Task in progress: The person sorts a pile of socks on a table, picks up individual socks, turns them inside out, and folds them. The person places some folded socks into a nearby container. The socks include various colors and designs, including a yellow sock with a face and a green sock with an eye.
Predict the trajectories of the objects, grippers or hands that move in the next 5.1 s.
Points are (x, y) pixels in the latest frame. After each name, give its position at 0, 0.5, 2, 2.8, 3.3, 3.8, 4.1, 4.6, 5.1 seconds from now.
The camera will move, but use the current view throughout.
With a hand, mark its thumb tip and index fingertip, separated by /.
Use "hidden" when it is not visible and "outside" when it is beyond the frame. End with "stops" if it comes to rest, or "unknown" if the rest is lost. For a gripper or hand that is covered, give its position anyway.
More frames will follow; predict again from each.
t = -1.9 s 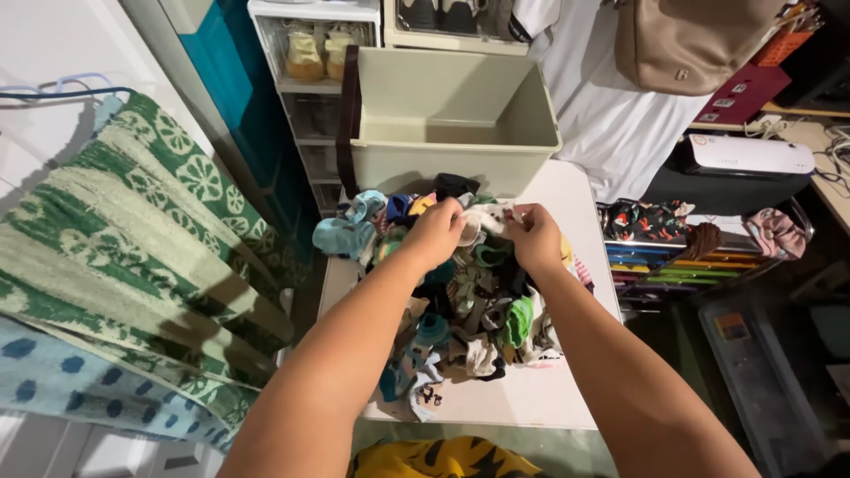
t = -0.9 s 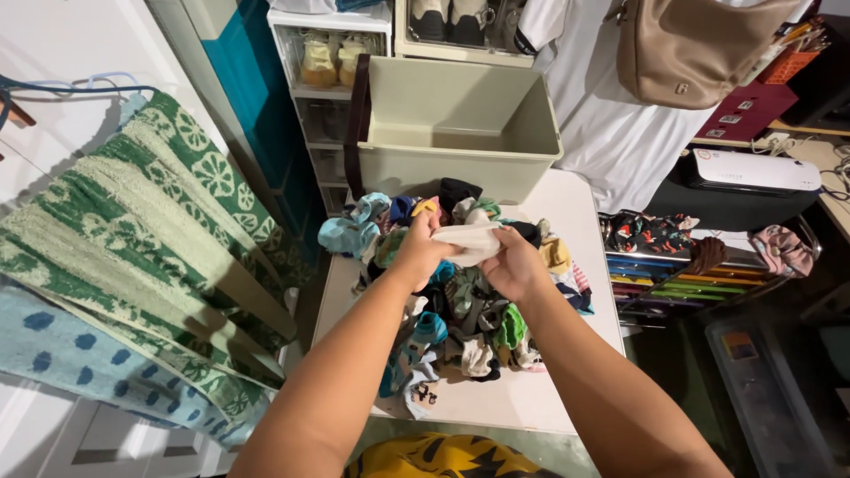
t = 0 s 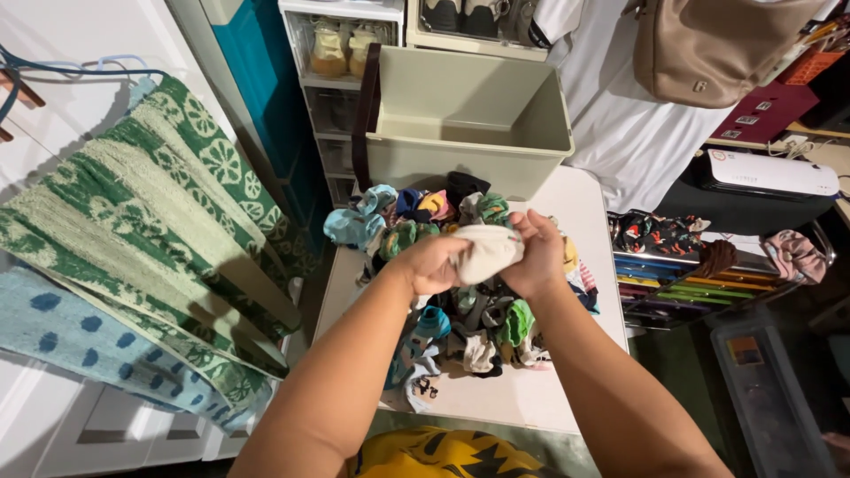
white sock with small dark print: (486, 252) (476, 246) (487, 228) (481, 222) (468, 228) (464, 239) (483, 240) (555, 220) (576, 219)
left hand: (480, 241)/(482, 244) (465, 226)/(484, 235) (429, 244)/(436, 223) (448, 217)/(448, 219) (426, 211)/(417, 226) (427, 229)/(435, 212) (449, 228)/(440, 203) (523, 209)/(533, 205) (550, 212)/(555, 203)
right hand: (531, 213)/(514, 220) (512, 194)/(481, 218) (549, 213)/(547, 216) (533, 213)/(535, 219) (518, 225)/(525, 233) (522, 224)/(521, 225) (518, 235)/(540, 226) (591, 224)/(596, 223) (601, 238)/(602, 229)

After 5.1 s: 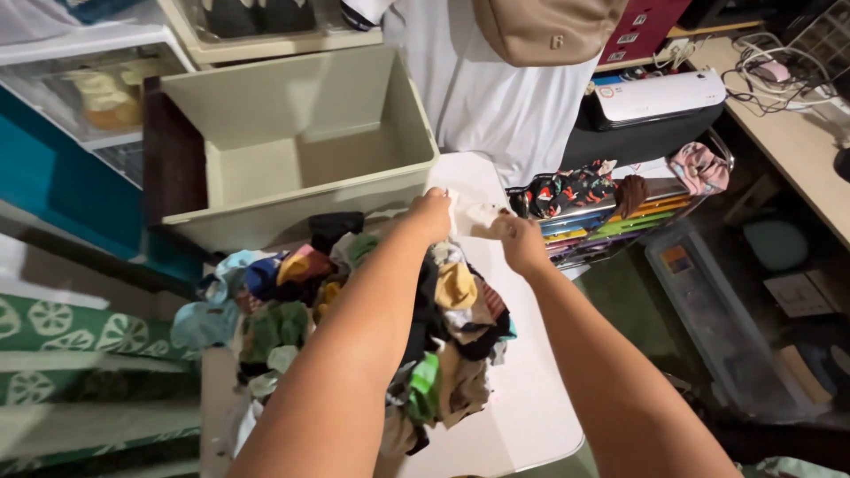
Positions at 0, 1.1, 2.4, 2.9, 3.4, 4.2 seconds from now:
white sock with small dark print: (474, 216) (405, 316) stops
black sock with grip dots: hidden (412, 266) (361, 273) (345, 284) (343, 298) (336, 316)
left hand: (445, 218)/(449, 203) (375, 301)/(373, 288) (330, 286)/(333, 279) (317, 302)/(299, 301) (308, 307)/(293, 291) (275, 320)/(314, 300)
right hand: (505, 233)/(504, 221) (414, 293)/(421, 262) (380, 270)/(385, 249) (342, 309)/(350, 286) (335, 321)/(365, 297) (362, 273)/(323, 308)

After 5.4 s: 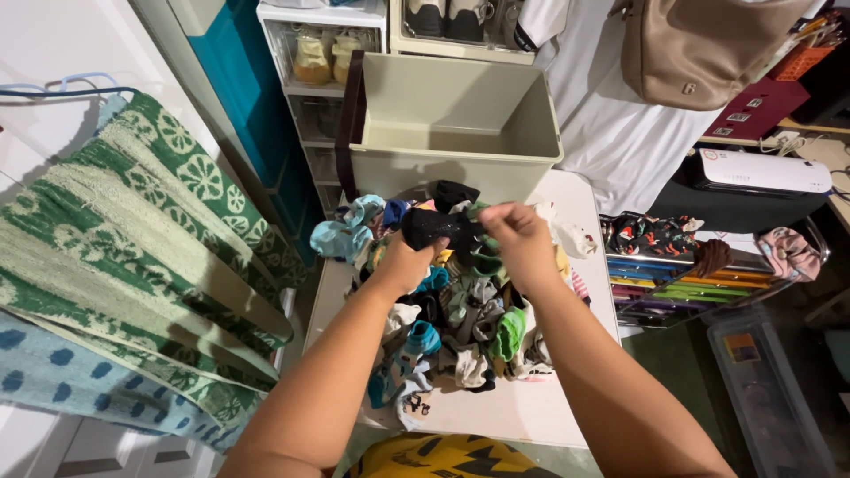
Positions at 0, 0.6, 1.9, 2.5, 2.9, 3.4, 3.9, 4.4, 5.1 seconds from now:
black sock with grip dots: (441, 230) (466, 219) (462, 238) (541, 235) (592, 235) (590, 276) (590, 283) stops
yellow sock with a face: (560, 259) (560, 259) (560, 259) (560, 259) (560, 259) (560, 259) (560, 259) (542, 251) (479, 210)
left hand: (455, 239)/(440, 226) (415, 220)/(406, 221) (437, 257)/(432, 238) (491, 225)/(495, 214) (559, 203)/(542, 183) (576, 237)/(585, 240) (563, 242)/(560, 241) (522, 241)/(531, 242) (446, 173)/(444, 180)
right hand: (482, 212)/(483, 212) (518, 208)/(514, 213) (521, 227)/(518, 211) (587, 229)/(587, 229) (626, 261)/(641, 248) (609, 304)/(612, 290) (592, 290)/(596, 287) (529, 280)/(550, 257) (478, 287)/(500, 230)

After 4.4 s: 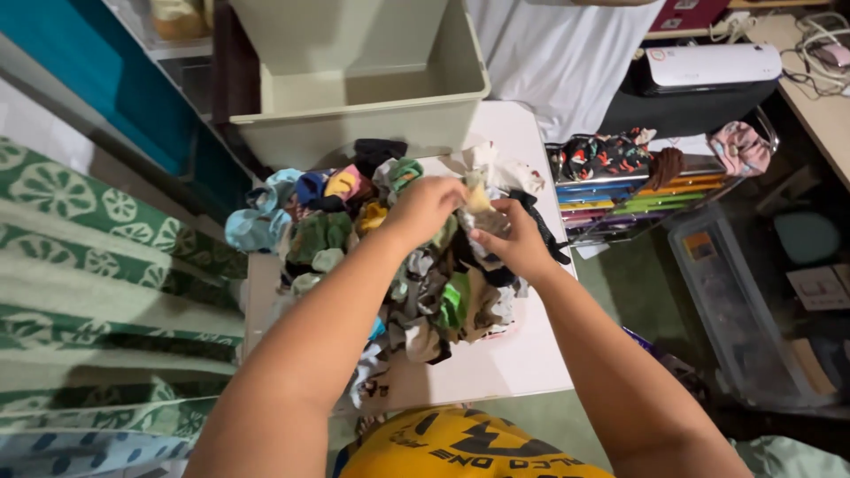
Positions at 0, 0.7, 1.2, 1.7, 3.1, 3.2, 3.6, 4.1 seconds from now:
yellow sock with a face: (479, 204) (399, 172) (408, 199) (407, 203) (405, 168) (407, 175) (432, 198) (421, 222)
left hand: (455, 198)/(465, 198) (349, 136)/(350, 144) (404, 204)/(389, 198) (397, 228)/(394, 223) (406, 197)/(381, 189) (399, 191)/(374, 184) (413, 200)/(426, 193) (367, 195)/(440, 217)
right hand: (470, 238)/(491, 208) (407, 264)/(422, 194) (419, 186)/(404, 189) (387, 224)/(391, 220) (430, 159)/(434, 135) (430, 163)/(431, 141) (444, 173)/(451, 149) (478, 154)/(420, 182)

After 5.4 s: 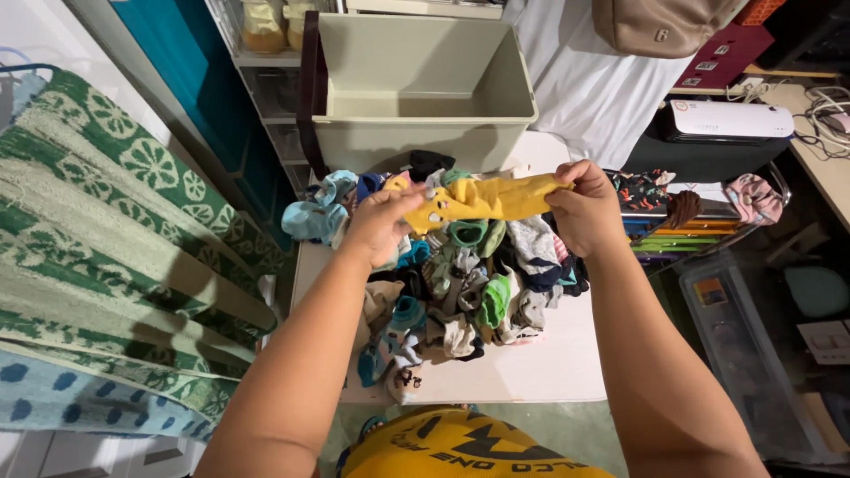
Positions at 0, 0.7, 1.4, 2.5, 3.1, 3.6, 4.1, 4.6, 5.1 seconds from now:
yellow sock with a face: (483, 200) (500, 207) (665, 304) (628, 273) (555, 286) stops
yellow sock with a face: hidden hidden hidden hidden (479, 307) (479, 307) (480, 300) (481, 292) (484, 186)
bright green sock: (494, 300) (494, 300) (494, 300) hidden (459, 231) (434, 212) stops
grey and white patterned sock: (530, 309) (530, 309) hidden hidden (524, 255) (500, 274) (507, 276) stops
left hand: (422, 197)/(408, 205) (466, 205)/(469, 189) (575, 321)/(604, 298) (496, 341)/(518, 307) (423, 216)/(436, 215) (461, 279)/(462, 282) (479, 310)/(483, 312) (475, 288)/(482, 291) (499, 128)/(499, 128)
right hand: (544, 199)/(565, 183) (538, 222)/(543, 207) (638, 338)/(652, 340) (528, 334)/(543, 306) (534, 237)/(538, 232) (483, 249)/(496, 241) (497, 254)/(523, 223) (498, 248)/(520, 224) (493, 255)/(507, 229)

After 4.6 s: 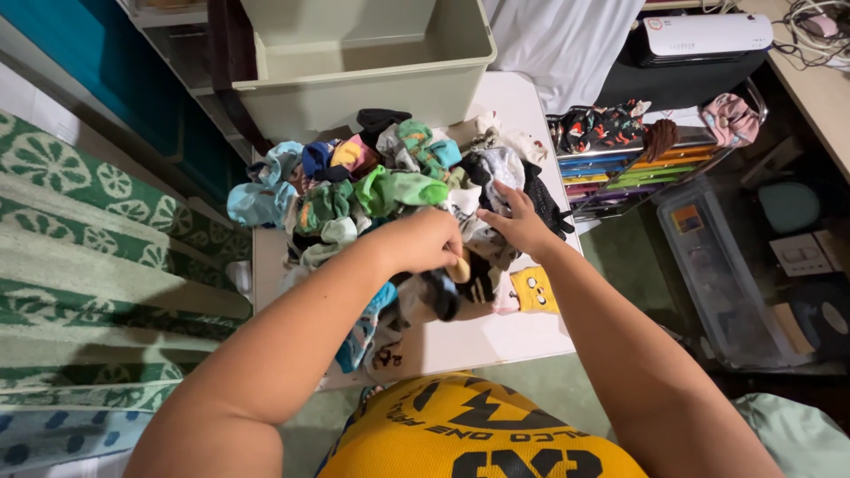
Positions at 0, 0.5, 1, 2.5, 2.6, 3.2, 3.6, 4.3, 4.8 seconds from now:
yellow sock with a face: (458, 268) (447, 154) (404, 132) (402, 171) (412, 172) (422, 178) (413, 180) (407, 193) (418, 176)
left hand: (452, 263)/(460, 265) (456, 81)/(457, 81) (361, 70)/(363, 72) (367, 181)/(361, 158) (406, 183)/(403, 160) (403, 175)/(390, 168) (392, 169)/(375, 148) (375, 174)/(430, 179) (324, 159)/(326, 174)
right hand: (474, 213)/(495, 182) (470, 221)/(482, 190) (441, 181)/(439, 167) (414, 187)/(434, 165) (441, 164)/(452, 156) (450, 156)/(465, 143) (438, 170)/(432, 151) (446, 147)/(423, 154) (518, 127)/(513, 136)

